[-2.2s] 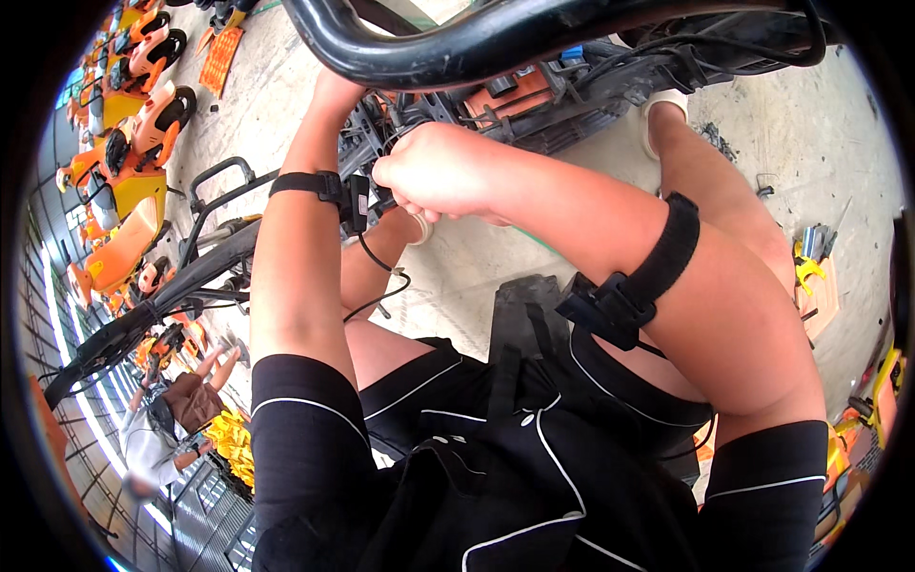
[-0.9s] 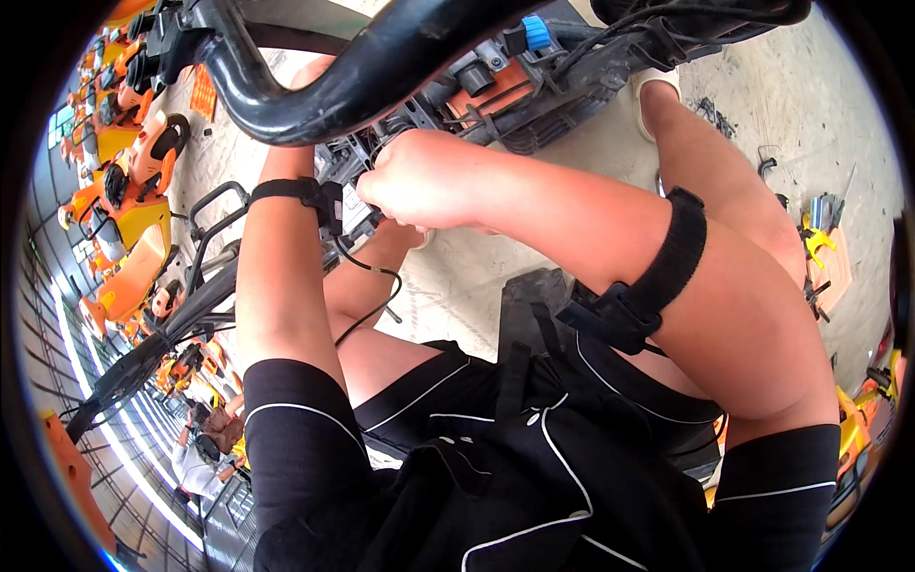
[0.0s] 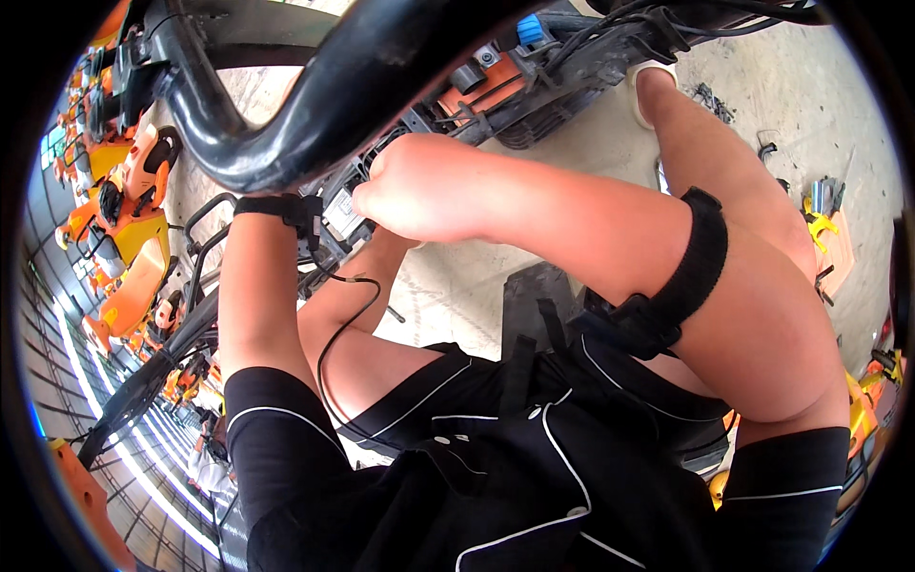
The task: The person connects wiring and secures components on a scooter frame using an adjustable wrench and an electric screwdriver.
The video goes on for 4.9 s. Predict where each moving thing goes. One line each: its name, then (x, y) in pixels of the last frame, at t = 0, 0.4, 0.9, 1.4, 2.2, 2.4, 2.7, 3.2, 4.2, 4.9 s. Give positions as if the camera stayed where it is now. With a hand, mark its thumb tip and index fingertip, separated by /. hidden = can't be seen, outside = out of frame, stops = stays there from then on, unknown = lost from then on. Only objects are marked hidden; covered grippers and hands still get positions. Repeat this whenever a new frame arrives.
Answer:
left hand: (320, 82)/(317, 79) (328, 62)/(325, 67) (334, 65)/(355, 87) (332, 71)/(358, 89) (330, 67)/(334, 96) (331, 67)/(336, 89) (332, 66)/(341, 91) (356, 118)/(350, 128) (349, 107)/(344, 131) (343, 104)/(348, 142)
right hand: (369, 209)/(400, 221) (367, 209)/(397, 225) (362, 201)/(389, 214) (354, 194)/(383, 212) (362, 178)/(392, 192) (359, 186)/(390, 197) (361, 183)/(387, 193) (360, 135)/(385, 170) outside/(512, 175) outside/(514, 34)

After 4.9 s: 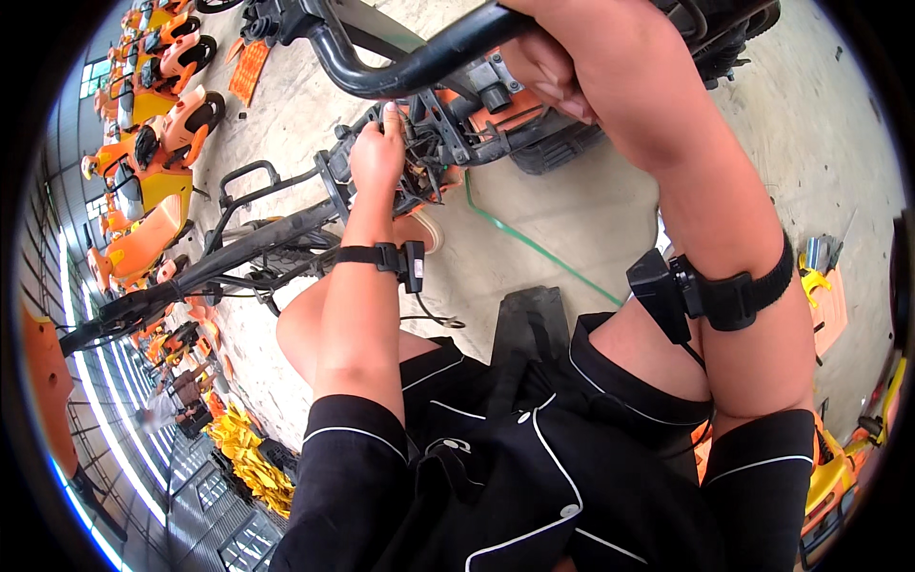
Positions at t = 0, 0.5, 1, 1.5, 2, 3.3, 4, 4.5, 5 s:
left hand: (391, 104)/(387, 139) (384, 104)/(372, 122) (379, 99)/(368, 99) (372, 102)/(362, 94) (370, 93)/(365, 85) (359, 105)/(358, 100) (367, 91)/(353, 77) (360, 48)/(363, 32) (356, 72)/(351, 68)
right hand: outside/(515, 52) outside/(533, 35) outside/(502, 34) (466, 227)/(547, 194) (442, 200)/(498, 193) unknown

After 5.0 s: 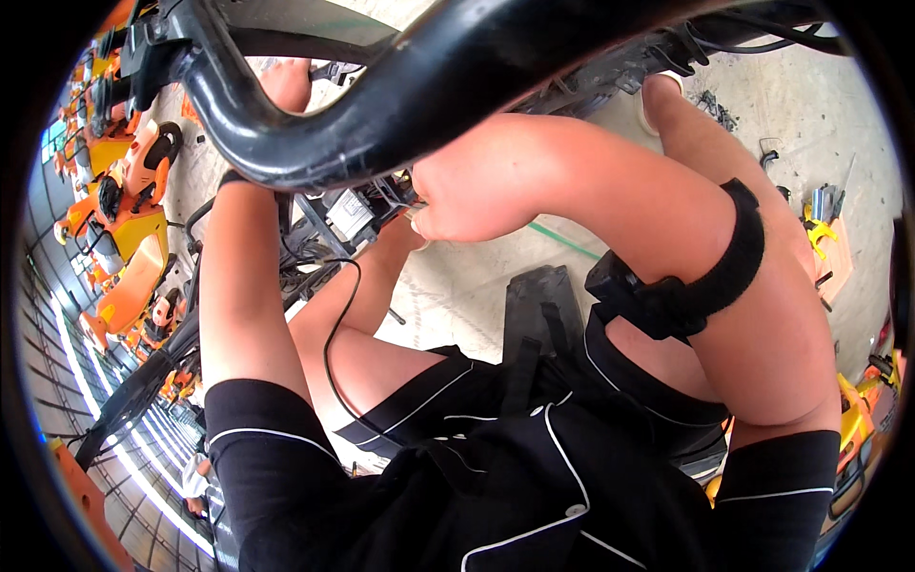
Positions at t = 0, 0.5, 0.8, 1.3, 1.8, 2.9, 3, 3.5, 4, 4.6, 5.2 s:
black adjustable wrench: hidden hidden hidden hidden (297, 116) (321, 66) (320, 62) (324, 57) (324, 44) (326, 57) (358, 62)
small black tool: hidden hidden hidden hidden hidden hidden hidden hidden (457, 140) (436, 128) (438, 140)
left hand: (306, 72)/(299, 69) (408, 82)/(405, 93) (386, 47)/(409, 56) (346, 43)/(366, 39) (286, 70)/(301, 81) (356, 74)/(372, 40) (352, 70)/(369, 37) (354, 73)/(373, 35) (347, 70)/(378, 32) (356, 70)/(373, 35) (380, 70)/(357, 54)
right hand: (455, 229)/(464, 213) (416, 231)/(448, 218) (413, 230)/(455, 217) (413, 229)/(454, 211) (423, 218)/(462, 195) (425, 253)/(460, 232) (424, 254)/(458, 232) (428, 235)/(464, 218) (419, 110)/(436, 138) (385, 111)/(411, 135) (403, 107)/(415, 135)

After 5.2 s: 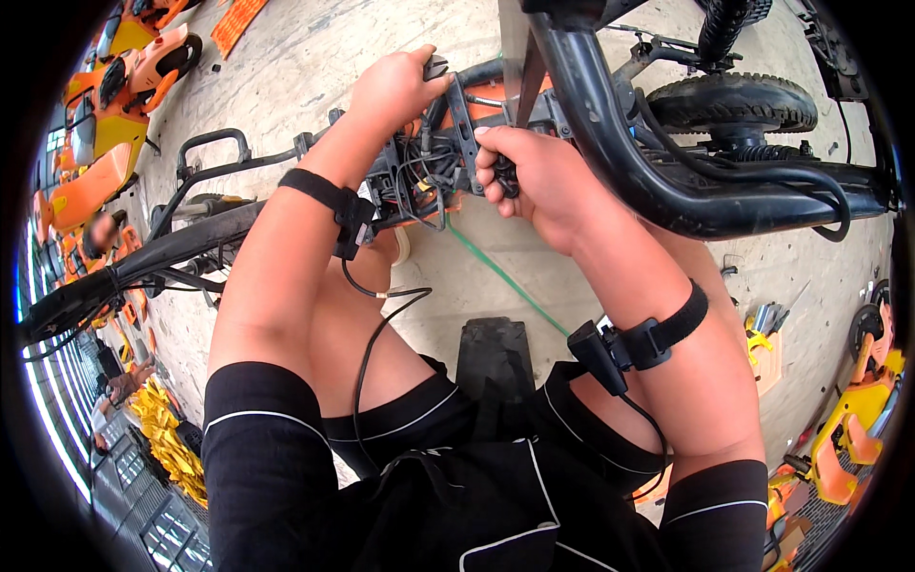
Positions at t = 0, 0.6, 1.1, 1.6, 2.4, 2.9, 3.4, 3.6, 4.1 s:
black adjustable wrench: (430, 67) (470, 96) (405, 74) (426, 65) (383, 55) (399, 43) (421, 58) (430, 64) (432, 67)
small black tool: (506, 176) (490, 174) (476, 186) (471, 185) hidden hidden hidden hidden hidden
left hand: (447, 85)/(431, 59) (447, 52)/(450, 68) (441, 54)/(435, 66) (454, 76)/(443, 72) (436, 89)/(458, 49) (447, 67)/(458, 50) (467, 71)/(473, 51) (456, 73)/(452, 60) (456, 74)/(442, 77)
right hand: (489, 133)/(488, 163) (472, 134)/(470, 160) (446, 141)/(449, 173) (443, 147)/(445, 178) (457, 136)/(460, 169) (455, 140)/(459, 173) (452, 143)/(457, 174) (454, 144)/(459, 175) (447, 152)/(454, 181)

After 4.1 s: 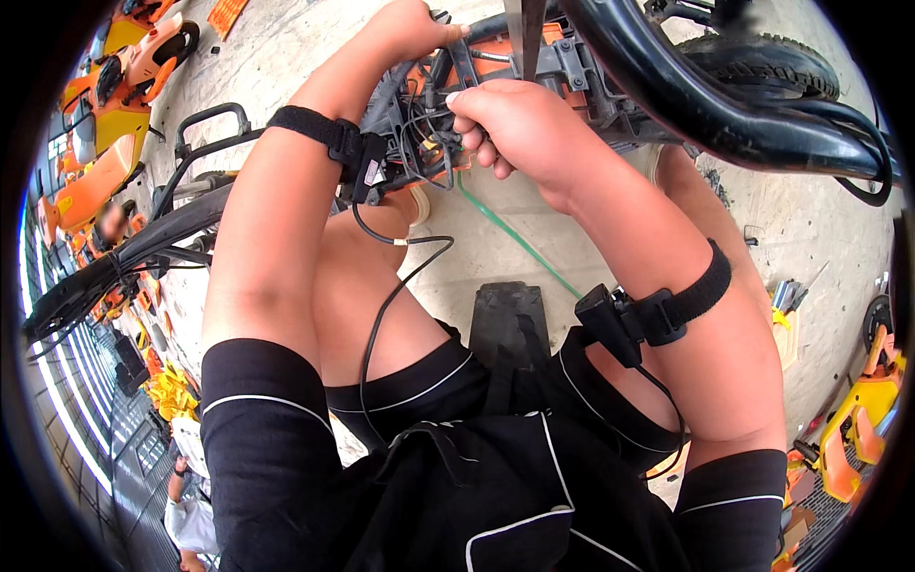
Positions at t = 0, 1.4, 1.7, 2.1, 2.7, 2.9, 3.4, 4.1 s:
black adjustable wrench: (435, 24) (400, 22) (399, 12) (395, 14) (390, 18) (392, 42) (438, 63) (405, 40)
left hand: (460, 30)/(446, 35) (442, 36)/(447, 13) (444, 34)/(446, 11) (448, 32)/(448, 9) (450, 25)/(442, 4) (451, 25)/(440, 5) (460, 28)/(451, 31) outside/(437, 21)

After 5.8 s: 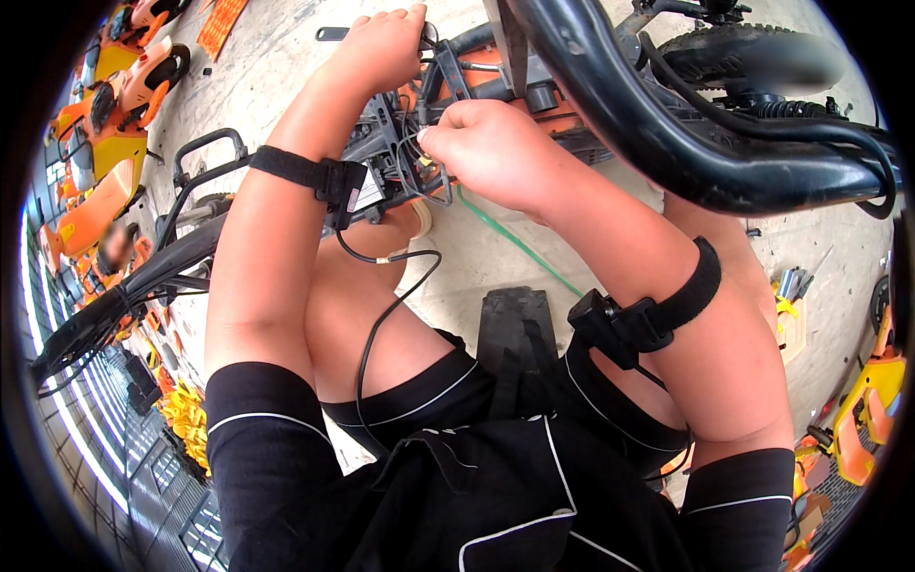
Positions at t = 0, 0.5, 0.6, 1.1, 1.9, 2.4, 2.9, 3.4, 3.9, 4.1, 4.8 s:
black adjustable wrench: (369, 34) (415, 31) hidden hidden hidden (424, 37) (457, 71) (326, 62) (375, 49) (392, 45) (387, 19)
left hand: (421, 44)/(427, 17) (431, 47)/(435, 22) (434, 47)/(438, 23) (436, 50)/(438, 26) (443, 54)/(444, 35) (435, 53)/(427, 35) (441, 24)/(440, 47) (315, 18)/(336, 27) (367, 64)/(365, 66) (400, 63)/(387, 51) (402, 54)/(436, 15)
right hand: (421, 136)/(436, 158) (418, 141)/(434, 159) (418, 141)/(435, 159) (428, 146)/(443, 159) (439, 149)/(455, 171) (424, 142)/(445, 154) (419, 143)/(442, 158) (392, 154)/(409, 166) (409, 152)/(429, 164) (410, 152)/(428, 169) (421, 161)/(445, 173)

